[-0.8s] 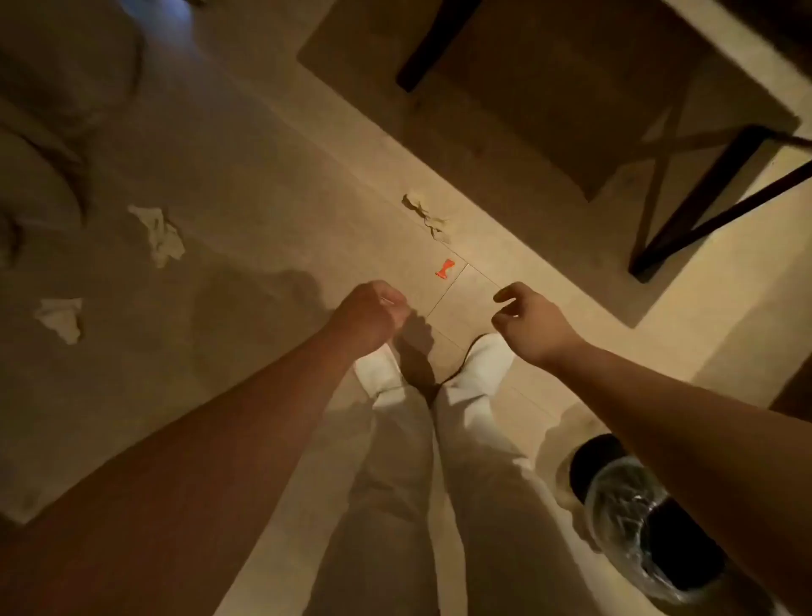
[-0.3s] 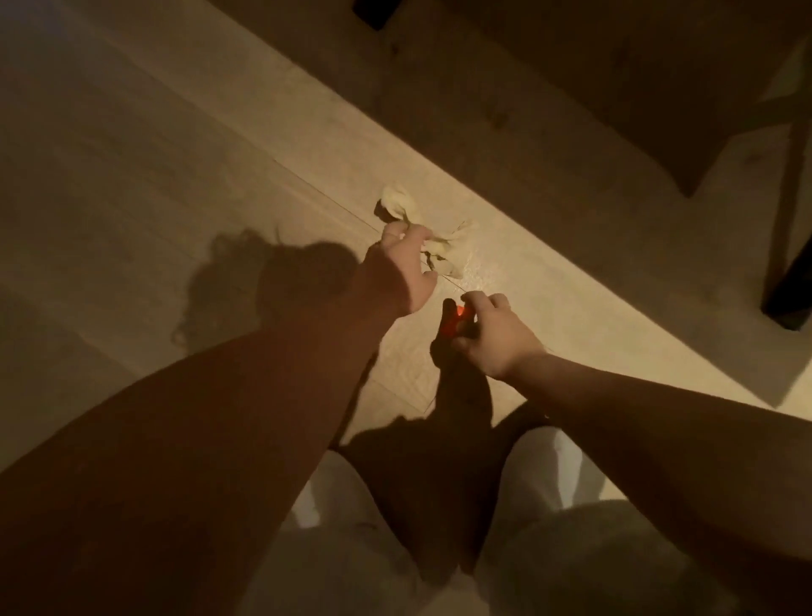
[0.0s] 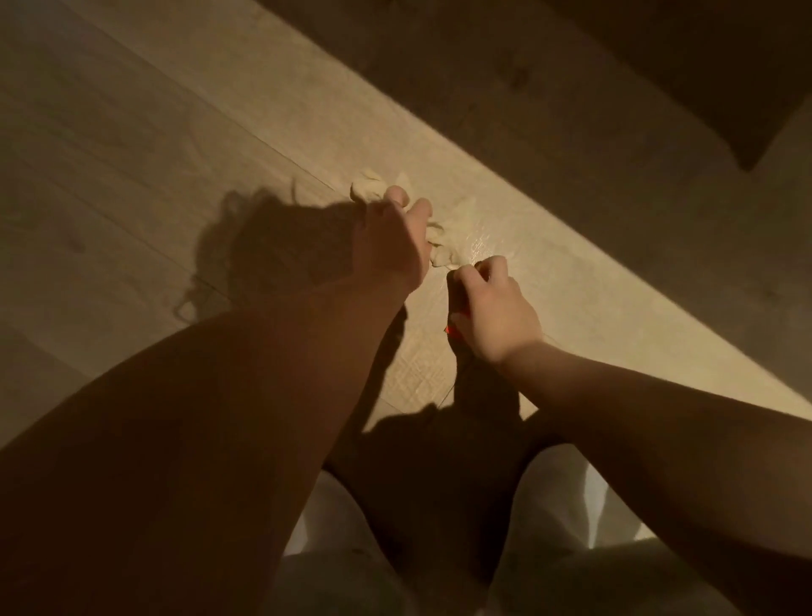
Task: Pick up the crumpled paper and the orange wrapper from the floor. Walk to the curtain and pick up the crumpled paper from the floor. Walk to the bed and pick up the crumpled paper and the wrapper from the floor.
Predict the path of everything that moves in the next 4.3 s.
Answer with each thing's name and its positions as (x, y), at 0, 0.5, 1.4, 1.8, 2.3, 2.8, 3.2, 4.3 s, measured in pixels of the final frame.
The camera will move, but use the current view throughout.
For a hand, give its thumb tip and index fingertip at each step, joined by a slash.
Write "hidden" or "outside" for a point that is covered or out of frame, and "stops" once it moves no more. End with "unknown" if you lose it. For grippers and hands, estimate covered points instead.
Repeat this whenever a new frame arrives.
crumpled beige paper: (409, 218) (286, 312) hidden hidden hidden outside outside hidden
small red-orange wrapper: (450, 329) (447, 346) hidden hidden hidden outside outside hidden
left hand: (421, 242)/(418, 217) (362, 290)/(340, 283) unknown
right hand: (456, 316)/(459, 280) (460, 337)/(456, 333) unknown

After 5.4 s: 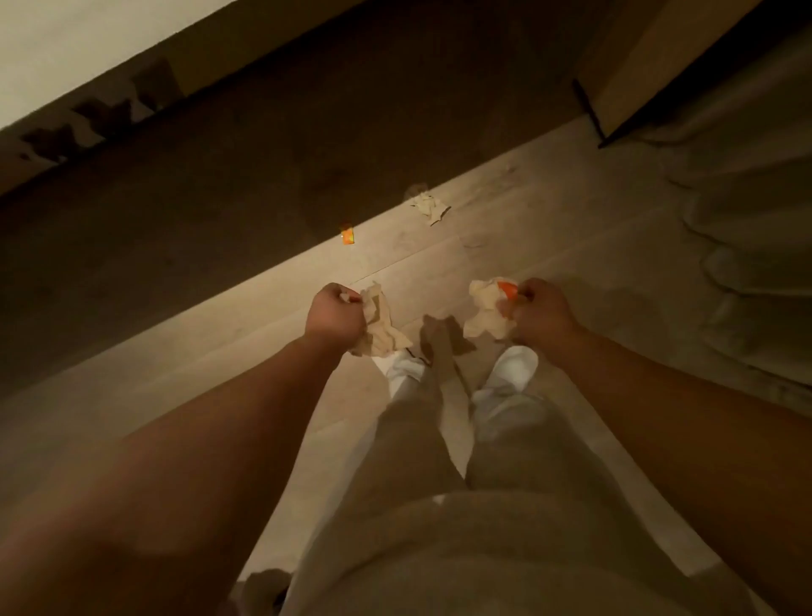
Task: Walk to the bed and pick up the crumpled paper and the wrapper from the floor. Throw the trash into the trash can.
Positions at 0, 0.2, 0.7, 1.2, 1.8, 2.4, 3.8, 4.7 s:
small red-orange wrapper: (509, 291) (471, 256) (432, 222) (422, 208) (434, 230) (481, 257) outside outside
crumpled beige paper: (381, 326) (367, 308) (361, 274) (364, 254) (372, 275) (373, 299) outside outside
crumpled beige paper: (488, 310) (454, 276) (428, 236) (422, 224) (432, 251) (446, 287) outside outside
orange and yellow wrapper: (348, 235) (348, 235) (348, 235) (345, 228) (368, 246) (360, 244) outside outside
crumpled beige paper: (428, 203) (428, 203) (428, 203) (418, 193) (430, 217) (478, 238) outside outside
left hand: (348, 308)/(360, 301) (344, 274)/(349, 281) (358, 246)/(345, 243) (353, 229)/(339, 236) (369, 251)/(366, 253) (354, 263)/(366, 269) outside outside
right hand: (498, 303)/(504, 305) (464, 271)/(467, 269) (427, 230)/(432, 223) (421, 209)/(425, 194) (434, 232)/(433, 228) (466, 266)/(471, 275) outside outside

